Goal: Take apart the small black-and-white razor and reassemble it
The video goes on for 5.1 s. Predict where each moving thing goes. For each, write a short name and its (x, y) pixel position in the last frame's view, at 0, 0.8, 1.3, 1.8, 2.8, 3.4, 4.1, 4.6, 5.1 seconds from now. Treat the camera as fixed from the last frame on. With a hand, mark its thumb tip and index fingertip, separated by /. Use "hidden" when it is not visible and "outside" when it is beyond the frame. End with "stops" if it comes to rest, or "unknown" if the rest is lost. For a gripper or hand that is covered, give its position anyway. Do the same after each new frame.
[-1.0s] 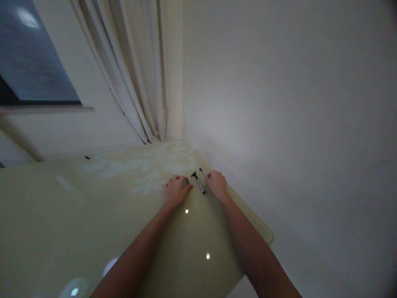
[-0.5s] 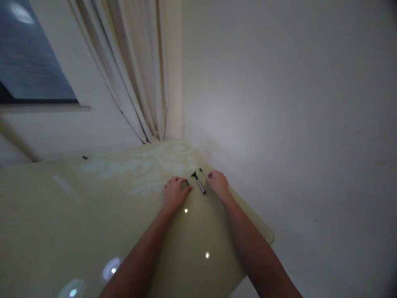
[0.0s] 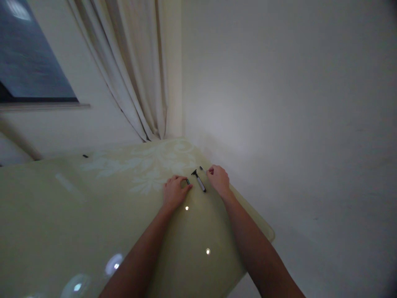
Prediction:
black-and-white razor handle: (201, 183) (200, 183) (200, 182) (179, 186) (126, 204) (118, 203) (152, 216) (155, 225) (167, 207)
razor blade cartridge: (187, 181) (187, 182) (187, 182) (113, 213) (97, 215) stops
razor blade cartridge: (194, 172) (194, 172) (194, 172) (169, 179) (120, 193) (113, 189) (136, 216) (138, 223) (150, 201)
white toothbrush with dark bristles: (207, 175) (207, 175) (207, 175) (207, 175) (204, 176) (130, 199) stops
left hand: (190, 185)/(186, 179) (190, 185)/(186, 179) (189, 184)/(186, 180) (114, 214)/(114, 209) (130, 209)/(121, 222) (120, 212)/(115, 225) (136, 218)/(140, 206) (142, 228)/(147, 213) (145, 204)/(147, 193)
right hand: (209, 172)/(209, 173) (200, 175)/(202, 177) (199, 177)/(201, 178) (177, 187)/(177, 187) (209, 176)/(207, 172) (138, 199)/(138, 191) (146, 220)/(145, 226) (146, 220)/(152, 230) (159, 198)/(159, 211)

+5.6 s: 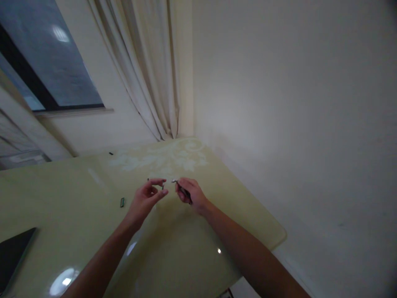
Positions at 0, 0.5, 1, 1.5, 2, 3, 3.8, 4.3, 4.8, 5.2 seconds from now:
black-and-white razor handle: (183, 190) (205, 175) (189, 186) (174, 206) (173, 204) (164, 211) (166, 209) (168, 204) (172, 203) (202, 162)
razor blade cartridge: (122, 202) (122, 202) (122, 202) (160, 209) (160, 211) (154, 210) (157, 208) (156, 205) (157, 203) (194, 158)
razor blade cartridge: (163, 186) (197, 177) stops
left hand: (169, 191)/(166, 183) (190, 188)/(188, 180) (122, 206)/(119, 197) (161, 212)/(161, 201) (162, 216)/(161, 203) (157, 216)/(159, 204) (159, 212)/(158, 206) (157, 208)/(159, 201) (152, 205)/(156, 198) (162, 206)/(150, 213)
right hand: (180, 179)/(177, 190) (205, 163)/(201, 169) (186, 176)/(182, 182) (162, 205)/(161, 209) (163, 201)/(160, 212) (160, 209)/(173, 221) (161, 205)/(167, 221) (160, 206)/(168, 218) (162, 208)/(163, 206) (197, 161)/(198, 164)

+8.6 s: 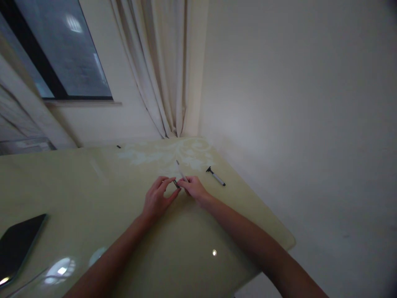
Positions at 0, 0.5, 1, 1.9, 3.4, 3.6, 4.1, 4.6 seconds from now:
white toothbrush with dark bristles: (184, 175) (184, 177) (184, 180) (185, 178) (185, 186) (186, 185) (183, 190) (183, 190)
right hand: (177, 183)/(179, 188) (178, 184)/(179, 188) (178, 188)/(180, 192) (185, 177)/(181, 186) (186, 188)/(181, 186) (187, 188)/(183, 186) (184, 193)/(184, 197) (184, 190)/(186, 195)

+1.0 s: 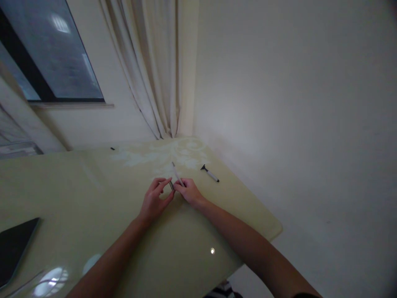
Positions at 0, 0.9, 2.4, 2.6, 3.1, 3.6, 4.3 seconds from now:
white toothbrush with dark bristles: (179, 177) (180, 175) (180, 183) (182, 182) (179, 187) (178, 186) (181, 181)
right hand: (174, 186)/(175, 189) (180, 175)/(177, 184) (181, 186)/(177, 184) (182, 186)/(178, 185) (180, 190)/(180, 195) (180, 187)/(182, 192) (181, 184)/(185, 190)

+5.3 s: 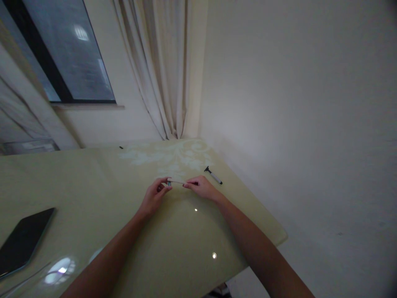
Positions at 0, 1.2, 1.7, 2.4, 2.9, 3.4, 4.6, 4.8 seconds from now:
razor blade cartridge: (169, 182) (167, 181) (168, 182) (167, 181) (170, 184) (202, 178) (203, 179) (192, 179)
white toothbrush with dark bristles: (183, 184) (181, 187) (183, 183) (180, 186) (200, 164) (225, 170) (221, 170) (221, 170)
left hand: (170, 186)/(170, 179) (169, 184)/(169, 178) (170, 186)/(170, 179) (169, 185)/(169, 178) (172, 188)/(170, 180) (203, 181)/(201, 175) (205, 182)/(202, 177) (192, 181)/(190, 177)
right hand: (183, 186)/(186, 191) (181, 189)/(183, 193) (182, 186)/(186, 191) (181, 190)/(184, 194) (199, 167)/(195, 171) (223, 172)/(221, 174) (213, 171)/(214, 173) (211, 174)/(213, 175)

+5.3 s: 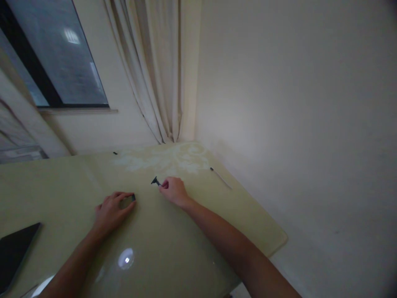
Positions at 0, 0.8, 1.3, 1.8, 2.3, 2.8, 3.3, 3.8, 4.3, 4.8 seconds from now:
black-and-white razor handle: (161, 187) (146, 194) (144, 195) (143, 196) (142, 197) (142, 197) (142, 196) (141, 193) stops
razor blade cartridge: (154, 180) (141, 183) (141, 183) stops
white toothbrush with dark bristles: (221, 178) (221, 178) (159, 186) (153, 191) (154, 194) (154, 194) (154, 194) (154, 194) (153, 191) (154, 190)
left hand: (133, 201)/(133, 196) (136, 194)/(133, 197) (147, 203)/(142, 212) (147, 205)/(141, 215) (129, 201)/(128, 196) (130, 200)/(129, 201) (139, 201)/(137, 210) (162, 200)/(150, 208) (157, 200)/(152, 209) (156, 199)/(152, 206)
right hand: (162, 188)/(163, 188) (221, 176)/(221, 175) (159, 189)/(160, 186) (150, 195)/(156, 190) (175, 201)/(174, 199) (175, 201)/(173, 199) (174, 202)/(173, 200) stops

